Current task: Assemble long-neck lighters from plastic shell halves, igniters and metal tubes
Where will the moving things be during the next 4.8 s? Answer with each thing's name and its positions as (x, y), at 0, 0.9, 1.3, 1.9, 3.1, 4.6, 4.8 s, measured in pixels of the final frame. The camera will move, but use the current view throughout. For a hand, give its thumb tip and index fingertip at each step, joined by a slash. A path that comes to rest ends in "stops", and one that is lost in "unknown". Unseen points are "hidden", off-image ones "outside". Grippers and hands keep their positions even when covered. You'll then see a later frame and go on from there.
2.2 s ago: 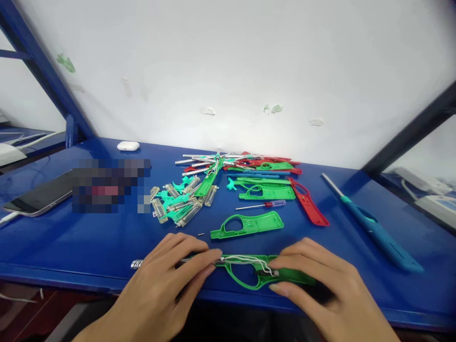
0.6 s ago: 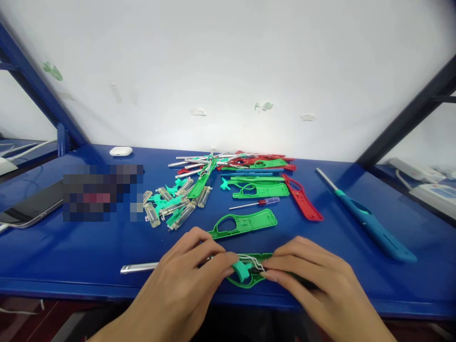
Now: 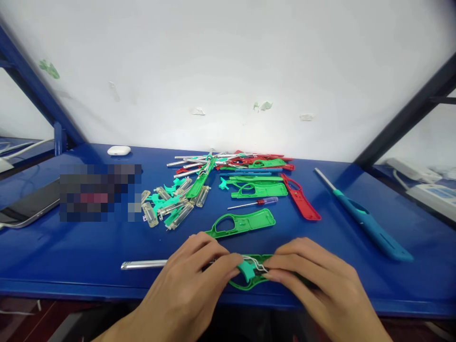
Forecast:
green lighter shell half with igniter: (259, 268) (261, 266) (262, 266) (262, 265) (260, 263) (261, 258) (261, 258)
metal tube with teal collar and wires: (155, 263) (161, 260) (160, 259) (162, 257) (171, 249) (177, 251) (177, 251)
teal plastic trigger: (247, 271) (248, 272) (249, 270) (250, 265) (248, 261) (249, 256) (249, 254)
left hand: (224, 265)/(247, 266) (228, 259)/(249, 264) (233, 262)/(246, 264) (229, 261)/(249, 257) (220, 257)/(244, 253) (238, 274)/(254, 258) (236, 276)/(255, 261)
right hand: (271, 275)/(265, 278) (269, 266)/(266, 277) (265, 267)/(271, 275) (261, 271)/(257, 265) (260, 268)/(257, 267) (271, 258)/(264, 268) (268, 257)/(264, 264)

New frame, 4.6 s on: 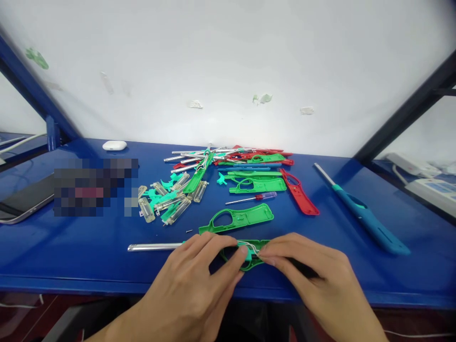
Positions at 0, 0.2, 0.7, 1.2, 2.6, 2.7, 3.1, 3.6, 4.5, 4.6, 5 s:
metal tube with teal collar and wires: (174, 246) (174, 246) (179, 237) (176, 240) (172, 242) (171, 241) (172, 241) (170, 243) (145, 251) stops
left hand: (234, 268)/(251, 253) (233, 270)/(252, 256) (229, 268)/(251, 253) (224, 270)/(248, 255) (230, 264)/(241, 253) (230, 264)/(242, 252) (233, 262)/(243, 252) (234, 266)/(239, 256) (219, 244)/(231, 247) (220, 243)/(229, 247) (225, 240)/(229, 251)
right hand: (268, 253)/(262, 262) (265, 252)/(261, 259) (267, 253)/(261, 263) (283, 271)/(263, 262) (290, 276)/(261, 263) (291, 278)/(260, 260) (295, 279)/(260, 259) (292, 279)/(257, 261) (273, 276)/(258, 261) (273, 276)/(258, 260) (289, 273)/(257, 264)

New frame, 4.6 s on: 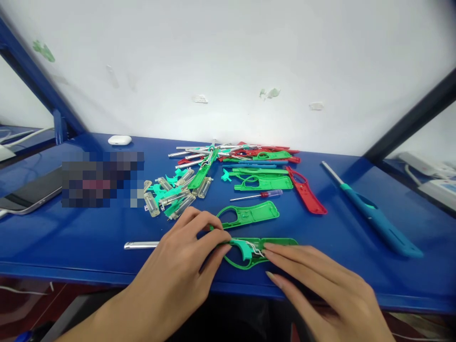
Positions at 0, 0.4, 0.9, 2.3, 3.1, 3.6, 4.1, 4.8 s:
metal tube with teal collar and wires: (151, 244) (152, 246) (131, 259) hidden hidden hidden (207, 250) (208, 248)
teal plastic trigger: (244, 249) (245, 251) (247, 257) (248, 257) (248, 259) (249, 259) (249, 256) (248, 255)
left hand: (225, 239)/(234, 244) (230, 236)/(234, 247) (218, 246)/(231, 248) (223, 243)/(231, 260) (223, 246)/(227, 265) (221, 246)/(235, 254) (200, 246)/(217, 243) (204, 245)/(219, 251)
right hand: (279, 274)/(263, 258) (295, 271)/(263, 261) (290, 267)/(263, 260) (294, 263)/(266, 261) (297, 268)/(263, 260) (300, 266)/(266, 260) (294, 264)/(267, 262) (293, 271)/(268, 262)

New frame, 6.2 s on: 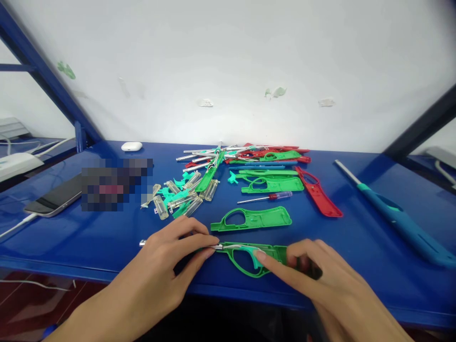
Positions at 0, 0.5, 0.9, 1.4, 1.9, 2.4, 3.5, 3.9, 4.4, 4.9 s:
metal tube with teal collar and wires: (215, 247) (216, 245) (218, 244) (165, 243) (169, 244) (169, 246) (182, 247) (187, 252) (190, 253) (211, 252)
teal plastic trigger: (254, 256) (254, 256) (254, 255) (256, 254) (258, 256) (259, 258) (261, 260) (262, 264) (260, 262) hidden
left hand: (209, 245)/(222, 246) (208, 242)/(226, 243) (212, 244)/(233, 239) (225, 250)/(251, 246) (219, 244)/(256, 255) (249, 247)/(247, 260) (239, 276)/(258, 254) (241, 276)/(260, 254) (208, 258)/(225, 237) (203, 249)/(217, 250)
right hand: (275, 265)/(272, 268) (265, 259)/(291, 280) (286, 272)/(266, 267) (290, 271)/(278, 249) (288, 269)/(275, 257) (289, 266)/(276, 257) (280, 249)/(273, 256) (263, 270)/(261, 254) (260, 277)/(257, 245) (238, 263)/(227, 244)

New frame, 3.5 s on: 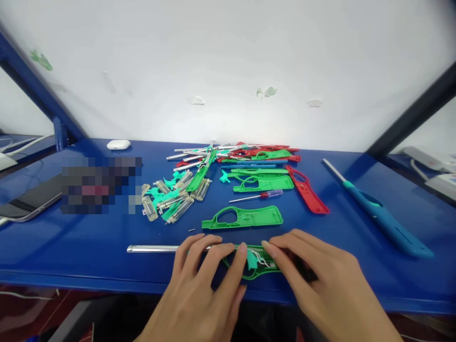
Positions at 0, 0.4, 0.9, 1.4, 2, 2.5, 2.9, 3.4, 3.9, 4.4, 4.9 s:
green lighter shell half with igniter: (264, 257) (266, 262) (266, 262) (260, 263) (263, 267) (263, 268) (263, 268) (263, 263) stops
metal tube with teal collar and wires: (171, 249) (176, 255) (179, 255) (202, 253) (210, 253) (214, 254) (211, 254) (176, 251) (176, 250) (178, 249) (149, 246)
left hand: (230, 276)/(249, 253) (231, 276)/(250, 253) (198, 260)/(216, 238) (193, 251)/(208, 251) (199, 245)/(211, 255) (203, 249)/(218, 253) (197, 249)/(222, 253) (194, 250)/(219, 254) (195, 250)/(220, 252) (192, 253)/(219, 253) (183, 264)/(248, 255)
right hand: (270, 247)/(264, 254) (253, 269)/(252, 253) (251, 276)/(248, 244) (228, 263)/(218, 244) (230, 262)/(215, 248) (229, 263)/(217, 250) (229, 263)/(217, 250) (259, 250)/(244, 238) (261, 265)/(250, 260) (263, 264)/(253, 266) (264, 263)/(250, 256)

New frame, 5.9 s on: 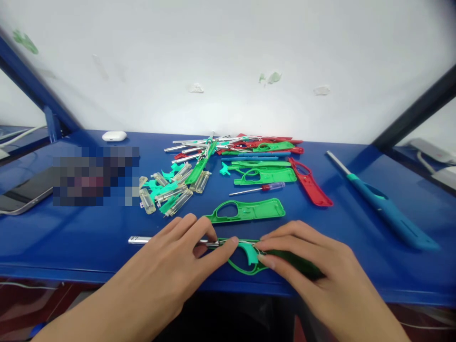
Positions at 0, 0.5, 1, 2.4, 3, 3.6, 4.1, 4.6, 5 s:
metal tube with teal collar and wires: (145, 240) (145, 240) (145, 240) (174, 244) stops
clear plastic fuel tank: (202, 181) (202, 181) (202, 181) (203, 180) (216, 175) (208, 172) (200, 168) (187, 178) (186, 180)
left hand: (175, 263)/(243, 244) (174, 261)/(243, 243) (174, 255)/(238, 242) (157, 195)/(162, 200) (151, 200)/(153, 211) (142, 202)/(157, 210) (151, 190)/(152, 201) (167, 172)/(171, 181) (163, 170)/(169, 171)
right hand: (263, 254)/(254, 255) (258, 257)/(251, 252) (260, 257)/(252, 252) (196, 187)/(211, 178) (218, 179)/(213, 171) (212, 173)/(191, 150) (196, 172)/(199, 170) (180, 180)/(197, 179) (176, 183)/(197, 183)

